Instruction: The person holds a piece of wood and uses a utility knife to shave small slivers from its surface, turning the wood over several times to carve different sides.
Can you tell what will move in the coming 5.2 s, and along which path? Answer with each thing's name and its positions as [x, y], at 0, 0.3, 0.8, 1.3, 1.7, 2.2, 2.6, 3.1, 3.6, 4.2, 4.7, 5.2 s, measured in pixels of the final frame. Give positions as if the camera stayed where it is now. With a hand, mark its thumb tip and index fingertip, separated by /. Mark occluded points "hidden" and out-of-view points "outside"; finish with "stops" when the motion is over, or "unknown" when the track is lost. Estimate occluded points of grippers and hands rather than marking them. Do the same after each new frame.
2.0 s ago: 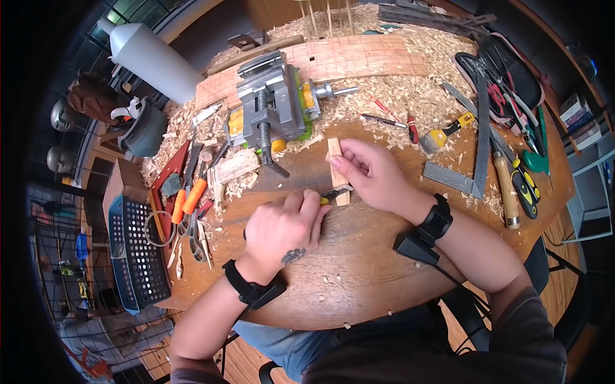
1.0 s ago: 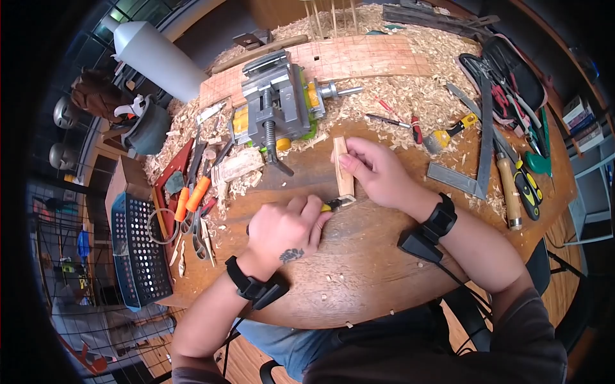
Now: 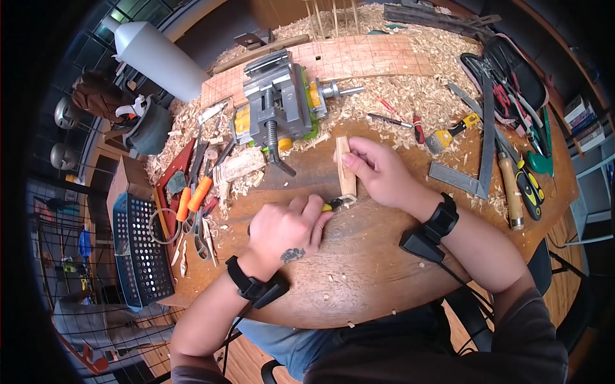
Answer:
yellow and black utility knife: [326, 207] [328, 212] [323, 197] [330, 208] [325, 198] [331, 210] [327, 197] [329, 200] [328, 202] [327, 204] [328, 207] [337, 202]

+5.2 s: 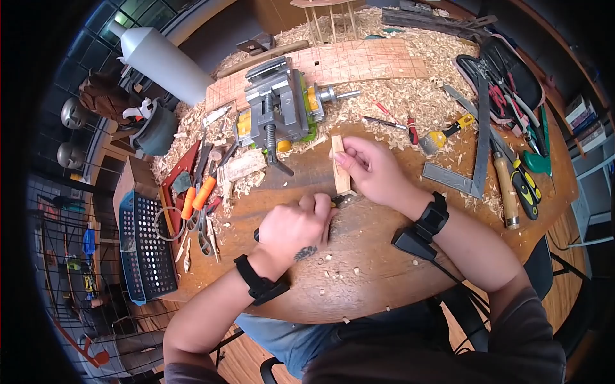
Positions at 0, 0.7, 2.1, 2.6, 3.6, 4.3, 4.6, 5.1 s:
small flat wood stick: [340, 166] [347, 154] [349, 306] [340, 317] [318, 287] [369, 298] [380, 318] [410, 200]
yellow and black utility knife: [333, 202] [299, 189] [285, 190] stops
left hand: [331, 212]/[315, 211] [305, 196]/[293, 188] [294, 189]/[288, 190] stops
right hand: [332, 157]/[336, 158] [348, 140]/[347, 141] [370, 306]/[359, 299] [361, 312]/[347, 306] [339, 287]/[328, 280] [395, 295]/[387, 288] [402, 317]/[397, 312] [428, 215]/[429, 204]

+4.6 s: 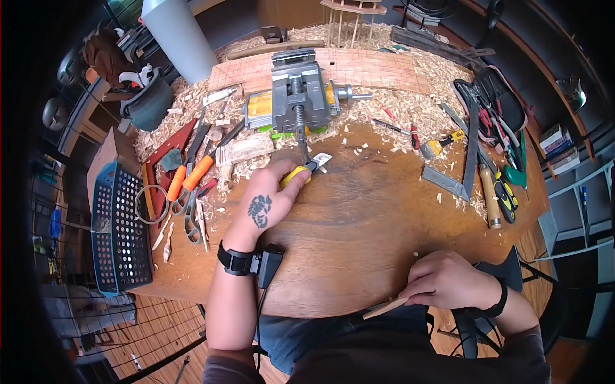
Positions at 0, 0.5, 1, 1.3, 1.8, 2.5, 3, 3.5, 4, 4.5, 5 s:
small flat wood stick: [389, 306] [417, 195] [345, 176] [354, 148] [354, 157] [359, 166] [358, 160] [358, 162] [359, 169] [354, 168] [353, 170]
yellow and black utility knife: [295, 174] [296, 175] [292, 178] [296, 175] [301, 173] [313, 172] [311, 170] [312, 171] [327, 180] [336, 189] [336, 188]
left hand: [308, 175]/[298, 179] [309, 175]/[298, 179] [302, 175]/[290, 176] [306, 175]/[292, 174] [313, 173]/[297, 175] [321, 178]/[310, 164] [328, 176]/[308, 162] [328, 177]/[309, 162] [339, 187]/[324, 165] [345, 197]/[333, 176] [345, 197]/[332, 174]
right hand: [410, 304]/[406, 298] [433, 209]/[434, 199] [365, 192]/[362, 183] [369, 162]/[372, 156] [355, 175]/[341, 172] [360, 160]/[350, 185] [358, 164]/[340, 161] [356, 167]/[340, 161] [365, 166]/[343, 165] [354, 178]/[339, 179] [352, 181]/[340, 181]

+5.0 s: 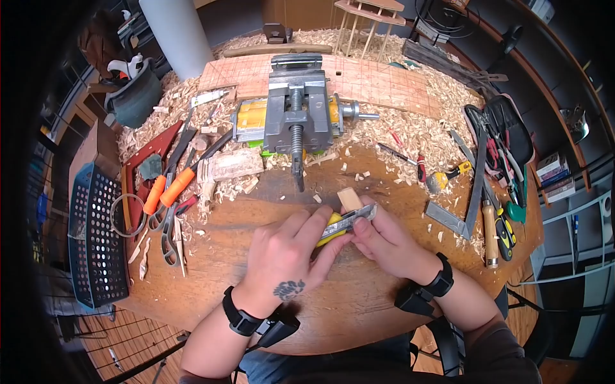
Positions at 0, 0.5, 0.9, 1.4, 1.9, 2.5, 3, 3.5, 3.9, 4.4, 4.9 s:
small flat wood stick: [354, 205] [354, 202] [357, 202] [358, 202] [354, 203] [363, 206] [365, 214] stops
yellow and black utility knife: [333, 228] [333, 225] [330, 220] [337, 230] [337, 228] [321, 217] [328, 219] [336, 232] stops
left hand: [343, 239]/[330, 211] [343, 234]/[325, 209] [341, 229]/[321, 207] [346, 238]/[333, 212] [346, 239]/[332, 211] [334, 225]/[312, 200] [336, 228]/[319, 205] [345, 244]/[333, 214] [342, 248]/[333, 216] [341, 246]/[329, 216] [341, 244]/[329, 214]
right hand: [352, 220]/[337, 216] [350, 217]/[341, 213] [354, 211]/[343, 212] [365, 212]/[336, 202] [359, 218]/[345, 217] [365, 209]/[350, 227] [373, 210]/[345, 217] [356, 226]/[345, 198] [356, 229]/[343, 204] [353, 229]/[340, 214] [353, 229]/[342, 217]

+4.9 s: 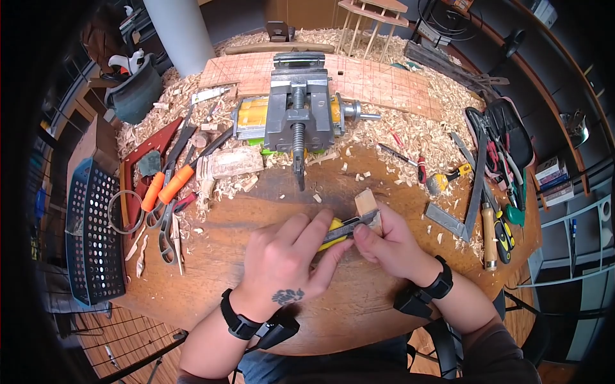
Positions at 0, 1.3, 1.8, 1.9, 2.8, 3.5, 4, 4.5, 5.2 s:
right hand: [354, 229]/[342, 217] [353, 226]/[340, 224] [356, 226]/[339, 214] [355, 226]/[337, 216] [352, 226]/[342, 222] [350, 229]/[342, 218] [353, 227]/[342, 217] [367, 227]/[346, 214] [359, 224]/[346, 223]

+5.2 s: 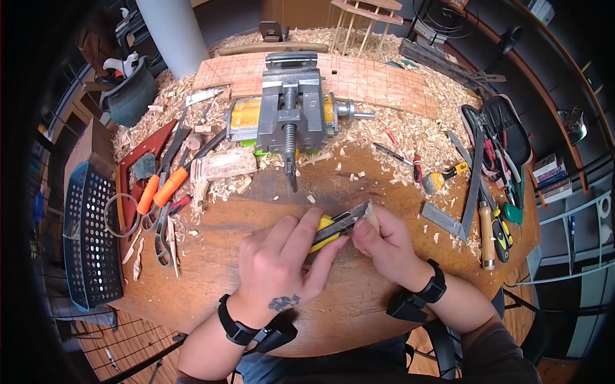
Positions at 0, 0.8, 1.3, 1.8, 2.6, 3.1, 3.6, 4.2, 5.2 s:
small flat wood stick: [372, 220] [351, 211] [365, 218] [354, 213] [352, 207] [354, 208] [367, 210] stops
yellow and black utility knife: [328, 230] [330, 232] [328, 229] [330, 230] [330, 229] [330, 229] [322, 225] [311, 213] [333, 226]
left hand: [331, 241]/[318, 211] [336, 243]/[322, 211] [335, 239]/[318, 209] [331, 241]/[321, 211] [332, 241]/[320, 214] [332, 239]/[319, 212] [334, 235]/[313, 218] [326, 220]/[308, 196] [335, 239]/[326, 211]
right hand: [353, 225]/[340, 224] [352, 222]/[336, 223] [350, 220]/[343, 229] [364, 217]/[334, 212] [362, 217]/[336, 211] [353, 214]/[356, 234] [365, 206]/[355, 237] [369, 202]/[346, 211] [376, 203]/[345, 210]

